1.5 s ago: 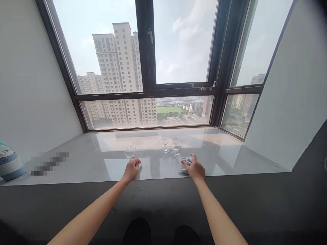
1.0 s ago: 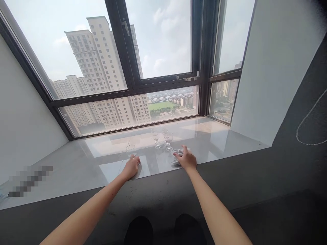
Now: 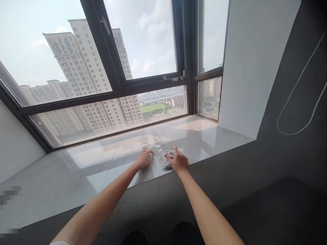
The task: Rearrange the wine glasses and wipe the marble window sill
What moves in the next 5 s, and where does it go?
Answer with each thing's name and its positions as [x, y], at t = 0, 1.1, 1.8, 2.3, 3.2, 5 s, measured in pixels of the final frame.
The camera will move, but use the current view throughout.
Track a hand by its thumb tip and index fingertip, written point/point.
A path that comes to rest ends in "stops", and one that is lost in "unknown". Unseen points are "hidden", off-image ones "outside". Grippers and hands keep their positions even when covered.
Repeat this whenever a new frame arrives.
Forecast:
clear wine glass: [147, 146] [146, 147] [144, 149] [118, 152] [94, 165] [93, 156]
left hand: [149, 157]/[153, 153] [140, 159]/[143, 153] [148, 152]/[145, 153] [123, 150]/[121, 154] [99, 161]/[96, 168] [94, 160]/[87, 160]

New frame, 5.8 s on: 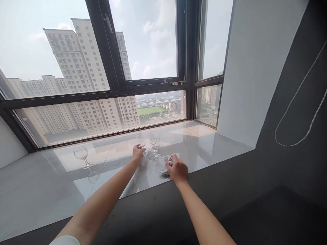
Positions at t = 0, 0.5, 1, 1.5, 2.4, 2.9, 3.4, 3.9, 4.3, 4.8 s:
clear wine glass: [142, 146] [118, 159] [66, 176] [72, 175] [74, 172] stops
left hand: [145, 149]/[141, 145] [124, 164]/[122, 163] [76, 181]/[75, 181] [81, 181]/[80, 182] stops

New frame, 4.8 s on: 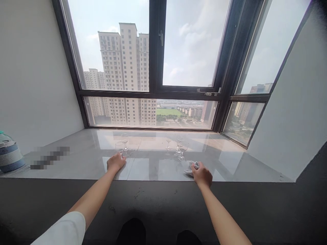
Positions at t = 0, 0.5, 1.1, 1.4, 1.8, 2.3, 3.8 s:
clear wine glass: [182, 152] [182, 152] [182, 152] [182, 152] [182, 152] [182, 152] [116, 152]
left hand: [123, 156]/[121, 158] [123, 157]/[121, 159] [123, 156]/[121, 158] [124, 154]/[121, 158] [127, 152]/[122, 153] [143, 152]/[141, 154] [120, 158]/[119, 160]

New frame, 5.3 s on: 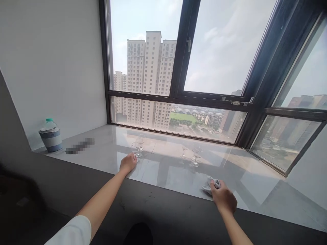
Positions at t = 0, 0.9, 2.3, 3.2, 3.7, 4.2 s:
clear wine glass: [196, 158] [196, 158] [194, 156] [149, 145] stops
left hand: [136, 157]/[134, 160] [135, 152]/[128, 152] [193, 160]/[191, 159] [152, 150]/[151, 149] [149, 149]/[149, 147] [153, 149]/[149, 148]

